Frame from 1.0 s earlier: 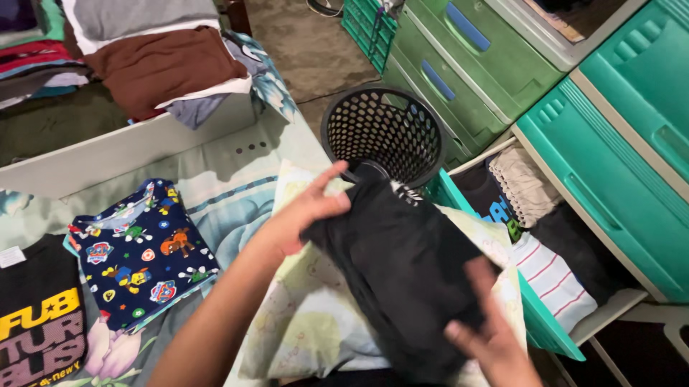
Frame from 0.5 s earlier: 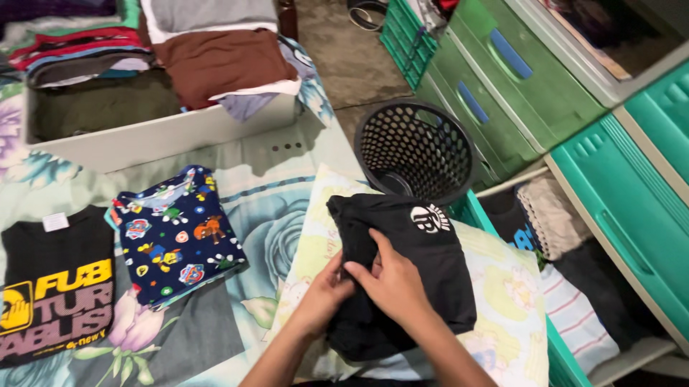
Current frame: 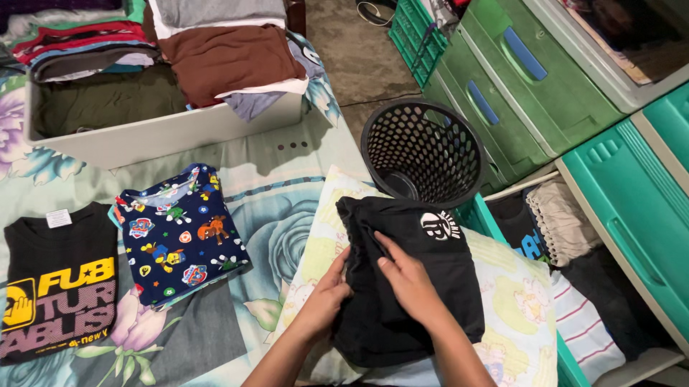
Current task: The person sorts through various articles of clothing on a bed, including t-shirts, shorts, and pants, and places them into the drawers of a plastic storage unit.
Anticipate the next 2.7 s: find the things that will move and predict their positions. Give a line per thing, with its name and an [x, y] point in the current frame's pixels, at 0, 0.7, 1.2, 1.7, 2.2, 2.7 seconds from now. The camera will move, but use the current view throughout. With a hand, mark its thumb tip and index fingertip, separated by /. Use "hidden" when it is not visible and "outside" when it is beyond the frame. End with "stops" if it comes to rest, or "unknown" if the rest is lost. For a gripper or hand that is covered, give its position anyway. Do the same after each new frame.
black shorts with white logo: [409, 279] [466, 295] [427, 301] [405, 292] [392, 288] [382, 285]
left hand: [352, 294]/[356, 248] [344, 276]/[341, 236] [511, 342]/[518, 292] [474, 295]/[470, 254] [495, 307]/[472, 273] [356, 277]/[356, 245]
right hand: [379, 263]/[379, 234] [595, 335]/[578, 312] [596, 357]/[573, 332] [494, 317]/[504, 296] [472, 342]/[482, 296] [422, 248]/[421, 222]

